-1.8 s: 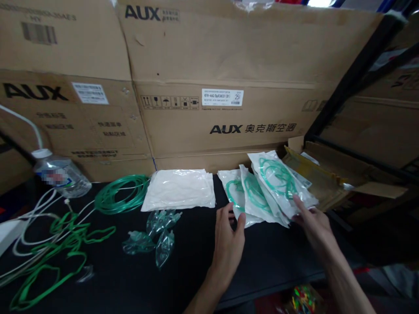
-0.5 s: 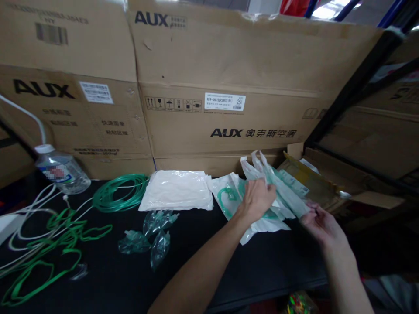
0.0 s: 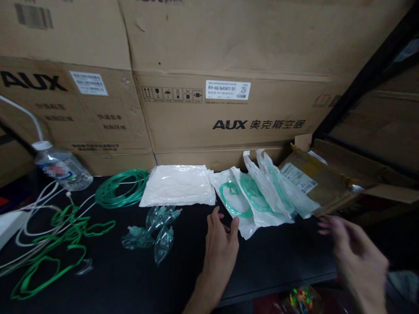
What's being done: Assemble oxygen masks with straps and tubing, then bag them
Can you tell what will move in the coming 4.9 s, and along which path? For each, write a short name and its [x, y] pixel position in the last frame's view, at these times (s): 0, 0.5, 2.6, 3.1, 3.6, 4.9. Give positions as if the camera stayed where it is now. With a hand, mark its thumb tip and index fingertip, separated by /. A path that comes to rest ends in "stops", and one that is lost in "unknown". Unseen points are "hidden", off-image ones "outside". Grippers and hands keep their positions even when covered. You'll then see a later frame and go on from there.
clear green oxygen mask: [163, 244] [163, 244] [163, 244] [163, 244] [169, 248] [164, 255]
bagged oxygen mask kit with coiled tubing: [232, 201] [236, 190] [230, 199] stops
left hand: [231, 218]/[219, 209] [240, 198]/[236, 193] unknown
right hand: [325, 221]/[324, 220] [286, 212]/[281, 202] [298, 256]/[283, 251] [212, 261]/[205, 263] [165, 240]/[171, 240] [169, 270]/[163, 248]

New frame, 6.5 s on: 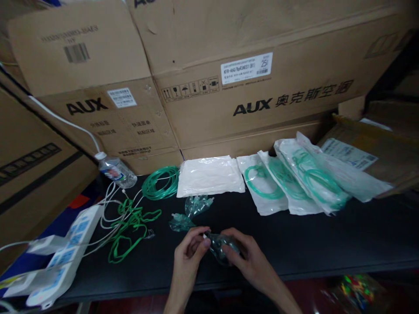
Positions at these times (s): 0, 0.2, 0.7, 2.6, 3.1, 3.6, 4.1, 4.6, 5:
clear green oxygen mask: [223, 248] [223, 249] [231, 254] [235, 264] [236, 264] [233, 258] [234, 267] [234, 272] [236, 274]
small metal nose clip: [205, 236] [202, 237] [211, 244] hidden hidden hidden [218, 252] [220, 262] [222, 265]
left hand: [209, 238]/[208, 231] [205, 235]/[205, 227] [215, 250]/[215, 239] unknown
right hand: [221, 246]/[218, 247] [221, 250]/[220, 249] [219, 256]/[218, 258] [225, 269]/[223, 270] [227, 273]/[225, 270] [220, 259]/[222, 266] [225, 268]/[221, 265] [225, 276]/[220, 261] [224, 283]/[224, 268]

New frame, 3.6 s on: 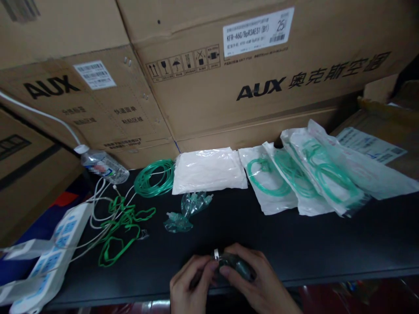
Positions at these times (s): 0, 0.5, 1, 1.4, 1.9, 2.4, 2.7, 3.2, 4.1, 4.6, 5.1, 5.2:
clear green oxygen mask: [234, 265] [235, 277] [237, 285] [239, 285] [242, 296] [233, 256] [232, 253] [228, 248] [234, 244] stops
small metal nose clip: hidden [218, 261] [220, 277] [223, 278] [227, 274] [222, 253] [224, 244] [223, 243] [226, 238] stops
right hand: [220, 270]/[223, 277] [226, 279]/[221, 277] [227, 293]/[220, 274] [225, 302]/[225, 281] [232, 282]/[230, 277] [229, 274]/[224, 246] [231, 252]/[228, 244] [230, 250]/[226, 241] [230, 252]/[231, 235] [230, 250]/[232, 238] [232, 249]/[230, 240] [231, 249]/[228, 238]

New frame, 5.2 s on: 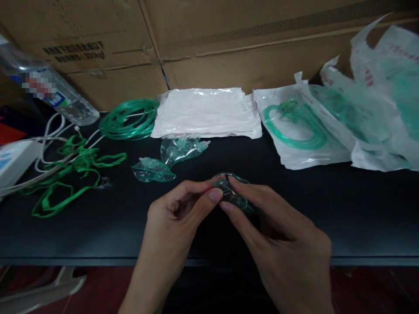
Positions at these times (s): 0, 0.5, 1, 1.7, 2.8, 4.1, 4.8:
left hand: [220, 190]/[221, 190] [222, 188]/[218, 195] [222, 188]/[220, 194] [221, 187]/[218, 192] [220, 190]/[213, 197] [218, 192]/[217, 197] [222, 193]/[214, 203]
right hand: [228, 205]/[226, 186] [228, 206]/[234, 187] [229, 200]/[225, 191] [230, 197]/[238, 187] [233, 199]/[235, 193] [234, 199]/[238, 192] [231, 201]/[235, 196]

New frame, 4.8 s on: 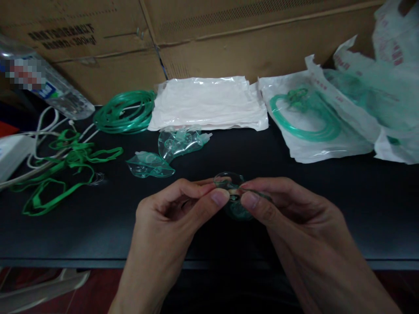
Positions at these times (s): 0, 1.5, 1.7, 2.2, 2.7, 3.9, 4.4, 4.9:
clear green oxygen mask: [236, 195] [258, 205] [251, 202] [246, 207] [248, 202] [246, 198] [247, 193] [247, 189]
green elastic strap: [54, 190] [54, 190] [54, 190] [54, 190] [54, 190] [54, 190] [54, 190] outside
small metal nose clip: [234, 192] [241, 205] [239, 209] [237, 216] [238, 211] [216, 188] [220, 187] [223, 186]
left hand: [226, 188]/[218, 200] [230, 204]/[244, 211] [239, 217]/[249, 221] [228, 210]/[242, 220] [237, 220]/[250, 219] [220, 191]/[226, 187] [90, 198]/[101, 186] unknown
right hand: [238, 198]/[243, 192] [243, 215]/[239, 198] [251, 213]/[227, 200] [232, 235]/[226, 204] [246, 214]/[227, 205] [254, 210]/[259, 182] unknown

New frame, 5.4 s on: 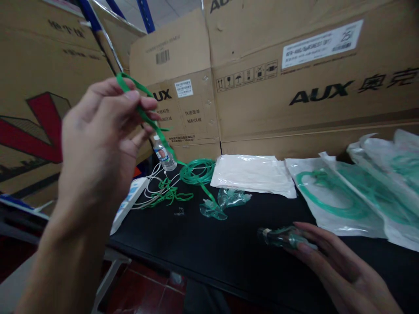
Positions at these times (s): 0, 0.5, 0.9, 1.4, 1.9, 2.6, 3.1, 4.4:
clear green oxygen mask: [283, 238] [286, 247] [287, 245] [301, 246] [297, 242] [267, 216] [272, 224] [276, 220]
green elastic strap: [156, 126] [258, 251] [252, 241] [222, 241] [260, 232] [246, 218] [254, 220] [256, 228]
small metal nose clip: [266, 234] [274, 242] hidden hidden hidden [263, 217] hidden hidden
left hand: [142, 103]/[146, 94] [244, 243]/[264, 242] [233, 228]/[245, 219] [288, 227]/[282, 235] [287, 218]/[286, 212] [263, 195]/[271, 194] [274, 211]/[276, 215] [274, 218]/[278, 216]
right hand: [300, 250]/[296, 226] [304, 261]/[298, 237] [298, 261]/[295, 250] [299, 259]/[304, 249] [304, 259]/[301, 240] [273, 217]/[272, 215] [279, 217]/[276, 226] [280, 214]/[281, 213]

